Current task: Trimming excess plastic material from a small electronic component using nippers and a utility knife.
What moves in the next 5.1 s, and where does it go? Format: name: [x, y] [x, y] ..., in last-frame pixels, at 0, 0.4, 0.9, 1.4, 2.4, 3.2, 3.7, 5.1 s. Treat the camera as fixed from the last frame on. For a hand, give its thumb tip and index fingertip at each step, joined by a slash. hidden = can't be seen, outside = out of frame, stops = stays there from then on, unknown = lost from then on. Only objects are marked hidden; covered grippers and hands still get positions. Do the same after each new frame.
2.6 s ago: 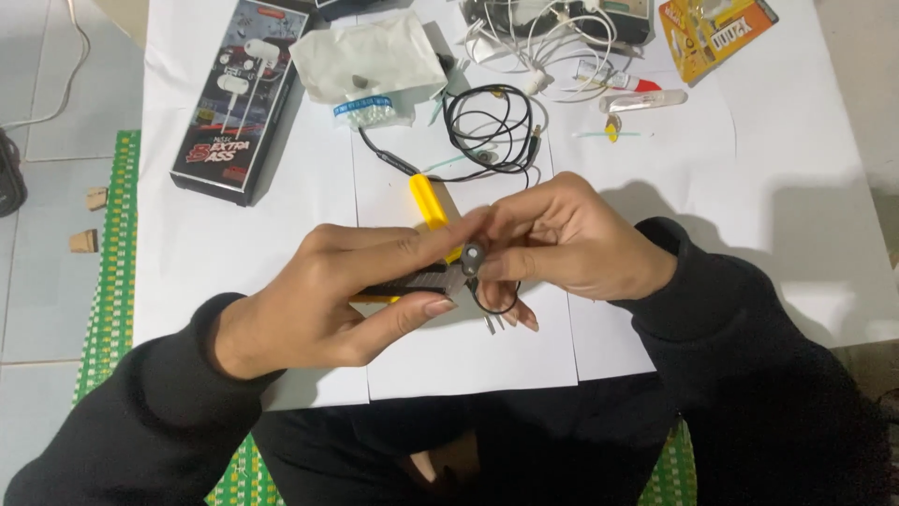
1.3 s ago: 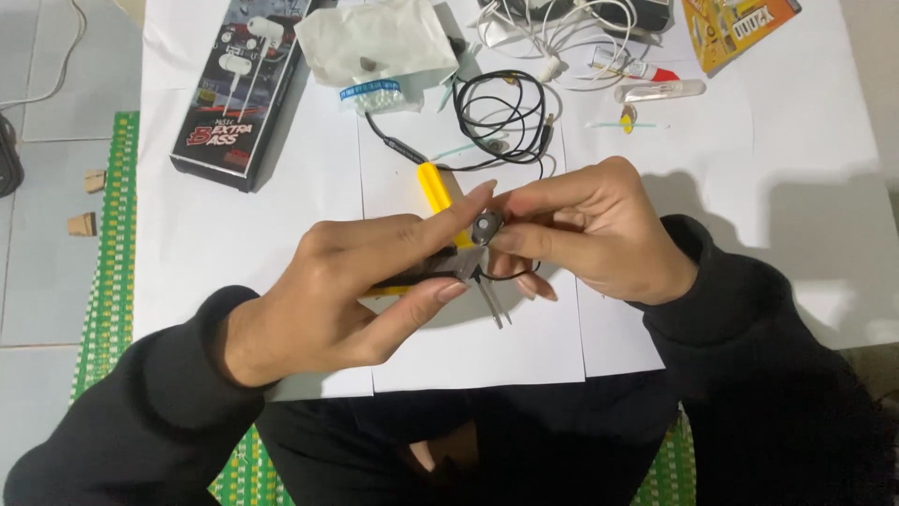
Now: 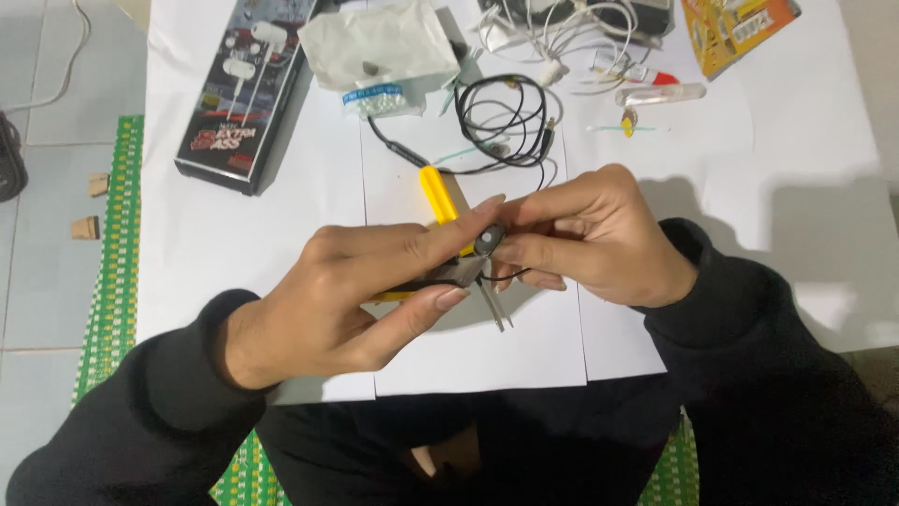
black wired earbud: [489, 239] [495, 250] [493, 241] [482, 230] [474, 235] [477, 237] [480, 239] [481, 257]
left hand: [453, 300]/[487, 211] [452, 301]/[493, 230] [462, 295]/[493, 218] [463, 288]/[478, 217] [467, 288]/[481, 206] [461, 288]/[484, 217] [462, 287]/[484, 216] [471, 316]/[499, 229]
right hand: [510, 257]/[489, 234] [515, 263]/[498, 253] [506, 258]/[495, 242] [504, 250]/[492, 217] [498, 244]/[496, 228] [500, 246]/[497, 231] [501, 249]/[499, 235] [511, 247]/[503, 243]

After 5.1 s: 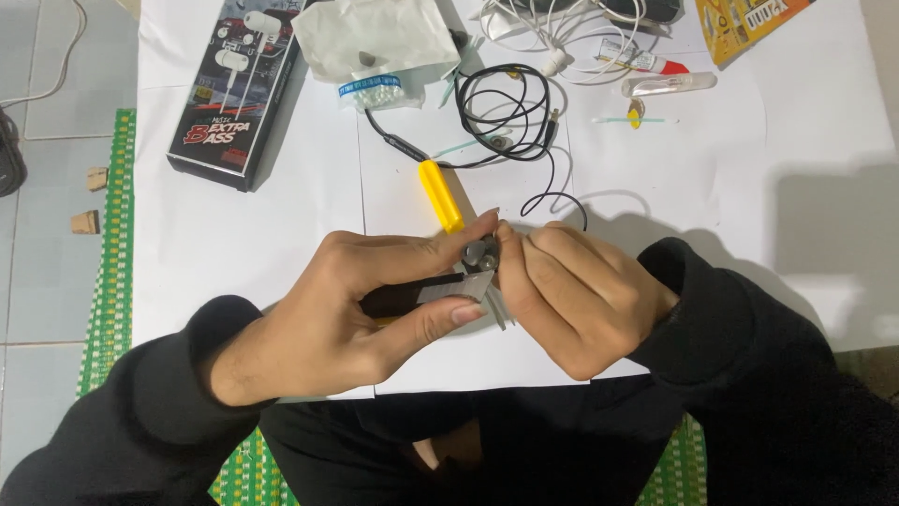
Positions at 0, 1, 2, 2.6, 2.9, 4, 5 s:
left hand: [469, 321]/[499, 227] [465, 315]/[494, 256] [461, 297]/[494, 250] [464, 302]/[494, 253] [464, 306]/[498, 238] [465, 309]/[493, 262] [474, 306]/[498, 270]
right hand: [512, 244]/[504, 241] [512, 250]/[504, 239] [500, 238]/[498, 227] [506, 248]/[504, 243] [510, 247]/[503, 236] [508, 249]/[502, 233] [509, 235]/[498, 224]

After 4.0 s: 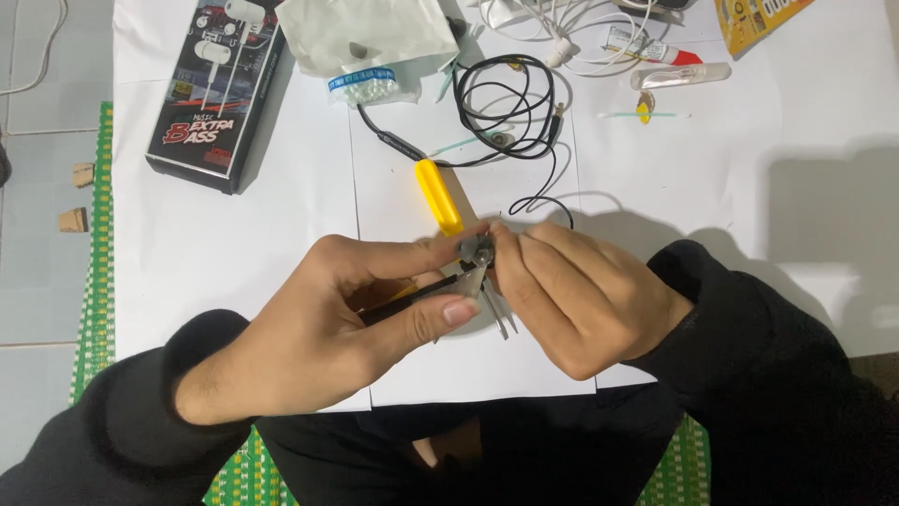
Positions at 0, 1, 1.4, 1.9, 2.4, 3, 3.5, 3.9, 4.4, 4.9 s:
yellow and black utility knife: [395, 302] [401, 305] [404, 305] [401, 303] [437, 283] [449, 264] [406, 298] [396, 299] [396, 306] [400, 308]
black wired earbud: [478, 252] [475, 251] [476, 256] [473, 260] [480, 238] [476, 220] [477, 236] [476, 239] [481, 249] [481, 249]
left hand: [460, 316]/[490, 265] [469, 313]/[494, 273] [464, 322]/[491, 285] [460, 329]/[483, 249] [468, 304]/[503, 222] [453, 293]/[485, 214] [461, 308]/[487, 226] [459, 312]/[486, 253] [465, 319]/[487, 278] [467, 322]/[496, 245]
right hand: [505, 250]/[499, 233] [506, 235]/[495, 224] [504, 245]/[498, 234] [502, 276]/[505, 255] [504, 235]/[511, 252] [501, 232]/[501, 213] [497, 247]/[495, 233] [500, 253]/[496, 237] [498, 252]/[504, 253] [508, 245]/[503, 233]

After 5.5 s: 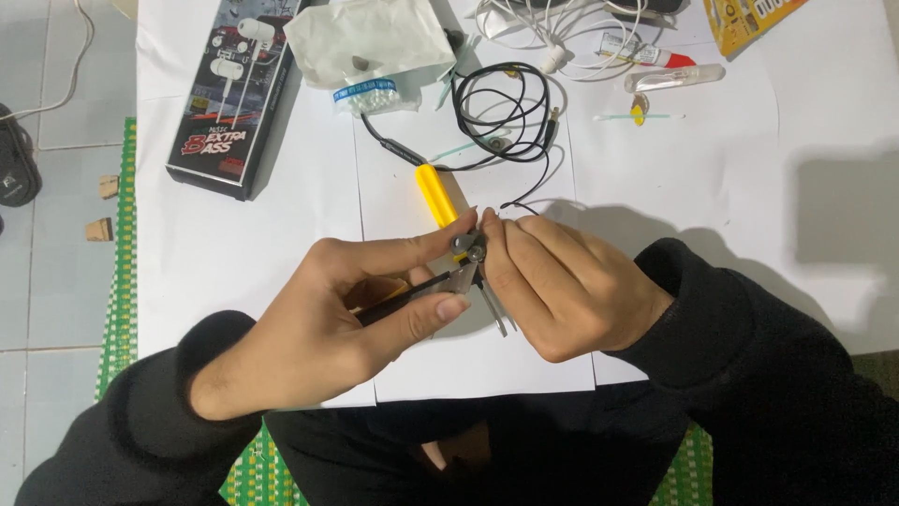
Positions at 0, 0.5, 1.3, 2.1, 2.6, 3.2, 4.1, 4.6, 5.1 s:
yellow and black utility knife: [392, 302] [421, 282] [427, 270] [397, 292] [386, 288] [372, 284] [306, 218] [399, 270] [407, 272]
black wired earbud: [469, 247] [470, 241] [484, 242] [483, 247] [494, 227] [499, 193] [555, 152] [522, 178] [499, 222]
left hand: [457, 312]/[483, 239] [444, 305]/[483, 233] [431, 291]/[472, 231] [444, 319]/[478, 253] [419, 252]/[457, 242] [407, 251]/[449, 215] [209, 113]/[352, 115] [441, 215]/[462, 198] [473, 265]/[475, 247]
right hand: [505, 234]/[491, 222] [495, 241]/[492, 229] [504, 252]/[496, 219] [502, 250]/[469, 215] [501, 238]/[491, 204] [496, 221]/[490, 175] [530, 184]/[527, 160] [502, 206]/[500, 168] [493, 241]/[494, 228]

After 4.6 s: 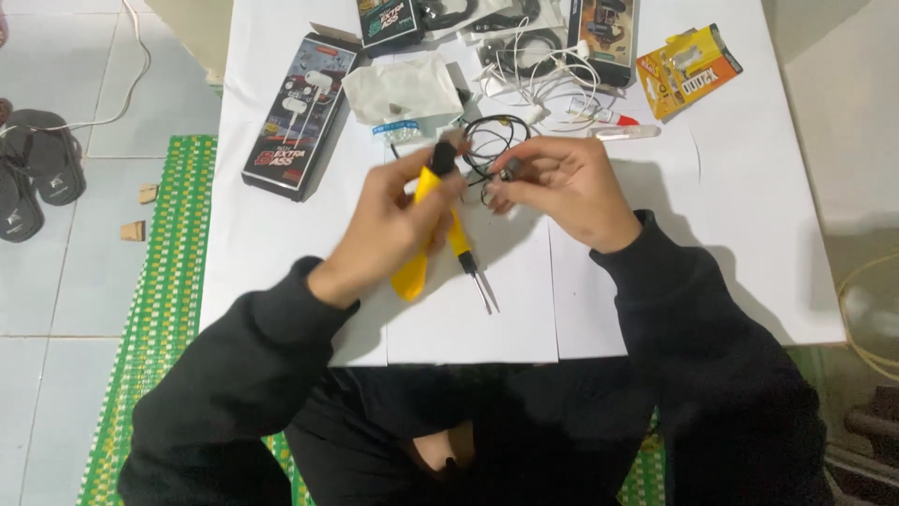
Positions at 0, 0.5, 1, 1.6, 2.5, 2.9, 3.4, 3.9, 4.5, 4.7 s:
yellow and black utility knife: [423, 218] [427, 221] [437, 215] [441, 215] [438, 217] [436, 219] [436, 223] [435, 232] stops
black wired earbud: [506, 173] [489, 198] [492, 204] [493, 209] [484, 207] [478, 209] [477, 213] [477, 220] [477, 230] [477, 230]
left hand: [454, 179]/[467, 176] [471, 217]/[473, 211] [478, 223]/[477, 218] [477, 227]/[477, 215] [476, 228]/[476, 216] [472, 226]/[475, 215] [473, 229]/[473, 220] [471, 224]/[471, 225] stops
right hand: [492, 192]/[491, 165] [484, 215]/[485, 206] [490, 232]/[477, 198] [512, 219]/[490, 190] [504, 220]/[486, 189] [500, 221]/[486, 191] [500, 230]/[484, 198] [491, 228]/[487, 206] [489, 225]/[487, 213] [487, 224]/[487, 217]

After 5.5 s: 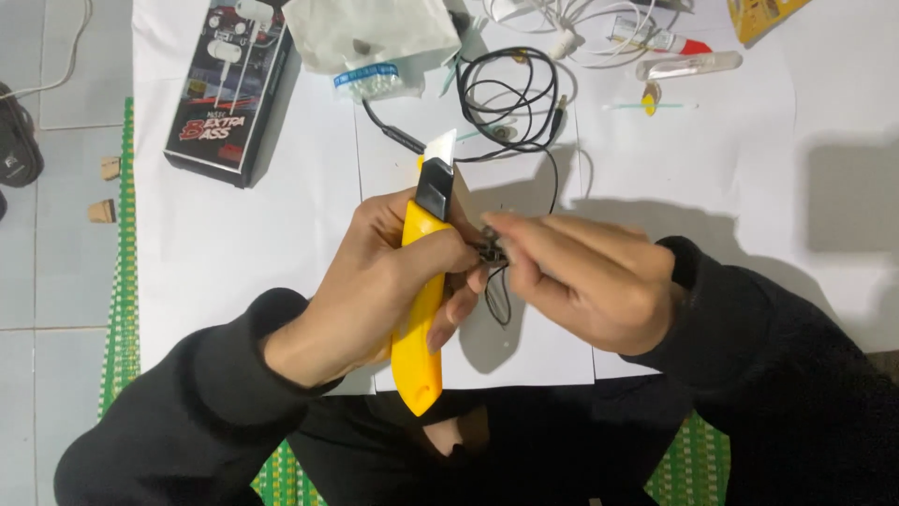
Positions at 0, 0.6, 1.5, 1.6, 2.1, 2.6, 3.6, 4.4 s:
yellow and black utility knife: [423, 274] [416, 263] [415, 239] [413, 237] [411, 244] stops
black wired earbud: [490, 249] [496, 222] [498, 220] [497, 220] [498, 224] [501, 230] stops
left hand: [466, 258]/[472, 249] [470, 238]/[478, 227] [482, 258]/[484, 220] [479, 258]/[484, 218] [482, 265]/[482, 230] stops
right hand: [514, 243]/[499, 215] [521, 231]/[498, 188] [540, 225]/[523, 183] [541, 226]/[521, 182] [538, 216]/[517, 181] [536, 227]/[519, 191] [530, 235]/[509, 209] [538, 231]/[519, 205]

